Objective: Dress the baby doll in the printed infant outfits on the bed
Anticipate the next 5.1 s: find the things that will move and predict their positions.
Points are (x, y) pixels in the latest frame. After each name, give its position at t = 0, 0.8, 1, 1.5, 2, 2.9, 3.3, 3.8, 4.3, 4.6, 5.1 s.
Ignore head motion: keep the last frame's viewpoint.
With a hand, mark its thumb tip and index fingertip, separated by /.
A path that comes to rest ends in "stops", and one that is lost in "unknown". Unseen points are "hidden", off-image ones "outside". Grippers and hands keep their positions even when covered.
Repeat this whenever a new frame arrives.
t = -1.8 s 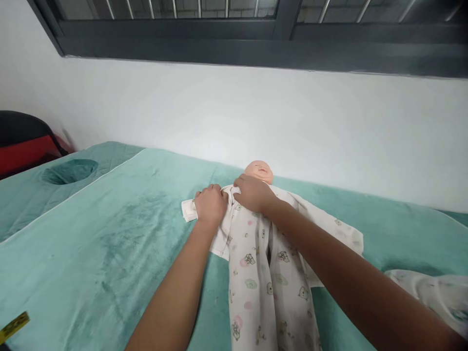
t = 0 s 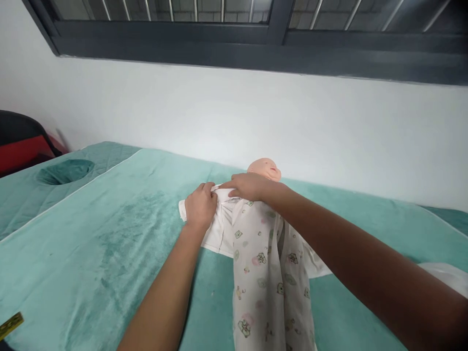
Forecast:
baby doll: (262, 200) (263, 202) (264, 199) (264, 198) (256, 197) (227, 190) (242, 195) (251, 198) (250, 203) stops
white baby shirt with pastel print: (222, 226) (220, 227) (222, 226) (315, 248) (311, 240) (291, 230) (302, 236) (302, 236) (319, 249) stops
baby pants with pastel print: (271, 271) (271, 271) (271, 271) (271, 271) (271, 271) (271, 271) (271, 271) (271, 271) (258, 271) (258, 277) (256, 288)
left hand: (210, 193)/(214, 185) (208, 200)/(212, 192) (205, 202)/(209, 195) (262, 197)/(267, 191) (297, 216)/(294, 210) (268, 191)/(269, 180) (293, 206)/(292, 195) (255, 193)/(255, 193) (248, 204)/(239, 200) (253, 210)/(238, 212) (248, 219)/(232, 224)
right hand: (230, 194)/(223, 192) (234, 192)/(230, 188) (273, 191)/(264, 187) (304, 213)/(294, 198) (314, 209)/(313, 198) (323, 210)/(316, 204) (318, 206)/(311, 198) (330, 202)/(325, 197) (277, 208)/(280, 200) (278, 210)/(285, 214) (287, 213)/(293, 230)

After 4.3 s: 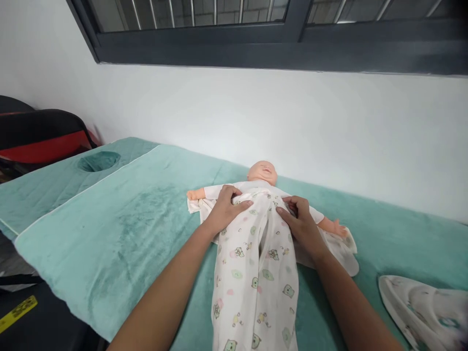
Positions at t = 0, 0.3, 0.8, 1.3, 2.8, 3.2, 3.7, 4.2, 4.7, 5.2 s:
baby pants with pastel print: (256, 268) (255, 274) (253, 284) (251, 313) outside outside outside hidden hidden hidden
left hand: (249, 201)/(242, 197) (254, 207)/(239, 208) (248, 215)/(232, 218) (236, 237)/(223, 240) (224, 348)/(217, 310) outside outside unknown
right hand: (279, 207)/(284, 201) (279, 210)/(287, 215) (288, 214)/(295, 232) (287, 251)/(289, 252) outside/(285, 343) outside unknown

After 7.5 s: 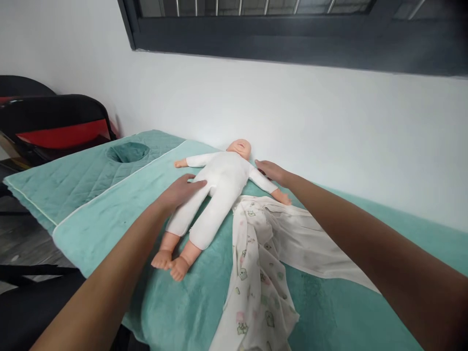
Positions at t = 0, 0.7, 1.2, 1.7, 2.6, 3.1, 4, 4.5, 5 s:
baby doll: (223, 176) (232, 183) stops
white baby shirt with pastel print: (307, 239) (443, 328) hidden hidden hidden hidden hidden hidden hidden
baby pants with pastel print: (256, 278) outside hidden hidden hidden hidden hidden hidden hidden
left hand: (207, 179)/(205, 175) (311, 281)/(338, 280) outside unknown
right hand: (257, 162)/(257, 170) (368, 271)/(367, 268) unknown

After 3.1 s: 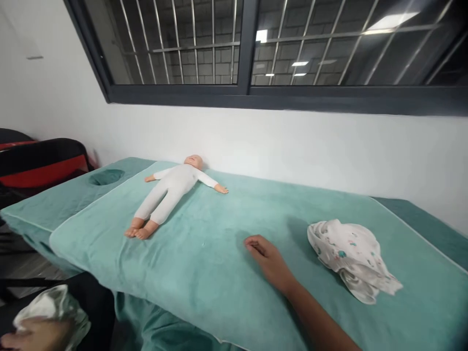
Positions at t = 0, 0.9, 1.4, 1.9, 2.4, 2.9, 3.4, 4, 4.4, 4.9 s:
white baby shirt with teal print: (352, 252) (352, 252) (352, 252) (369, 262) (332, 232) (237, 231) (255, 235) (277, 233) (285, 253) (282, 347)
baby pants with teal print: (350, 258) (343, 253) (255, 246) (306, 252) (356, 258) stops
right hand: (250, 246)/(246, 245) (377, 267)/(373, 268) (272, 270)/(254, 256) (367, 260)/(373, 252) (356, 236)/(335, 221) (271, 223)/(264, 226) (284, 213)/(276, 214) (340, 206)/(332, 220) (375, 198)/(362, 213) (259, 270)/(249, 245)

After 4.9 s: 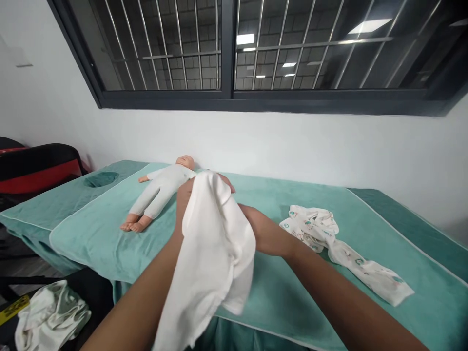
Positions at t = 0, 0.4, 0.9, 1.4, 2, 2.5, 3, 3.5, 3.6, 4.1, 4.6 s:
white baby shirt with teal print: (212, 253) (213, 277) (245, 266) (239, 241) (232, 229) (224, 214) (228, 212) (231, 212) (234, 211) (236, 213) (238, 213)
right hand: (224, 235)/(218, 220) (239, 250)/(243, 237) (244, 214)/(245, 215) (248, 218)/(257, 224) (287, 208)/(278, 203) (248, 195)/(241, 188) (237, 201)/(239, 189) (237, 205)/(232, 200) (254, 199)/(250, 195) (276, 215)/(279, 219) (289, 200)/(291, 206)

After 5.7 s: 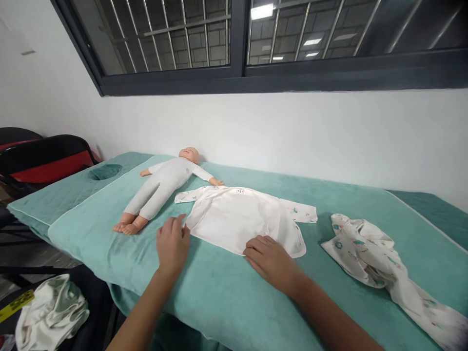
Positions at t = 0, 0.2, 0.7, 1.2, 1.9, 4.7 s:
baby doll: (172, 175) (172, 175) (172, 175) (172, 175) (172, 175) (181, 162)
white baby shirt with teal print: (243, 220) (242, 220) (238, 220) (230, 222) (235, 223) (202, 204)
left hand: (185, 227)/(187, 218) (181, 227)/(182, 220) (191, 218)/(190, 220) (179, 215)/(175, 210) (257, 218)/(256, 215) (160, 158)/(173, 160)
right hand: (249, 256)/(246, 258) (250, 254)/(246, 259) (247, 251)/(244, 235) (286, 257)/(276, 248) (287, 209)/(287, 211) (190, 139)/(191, 145)

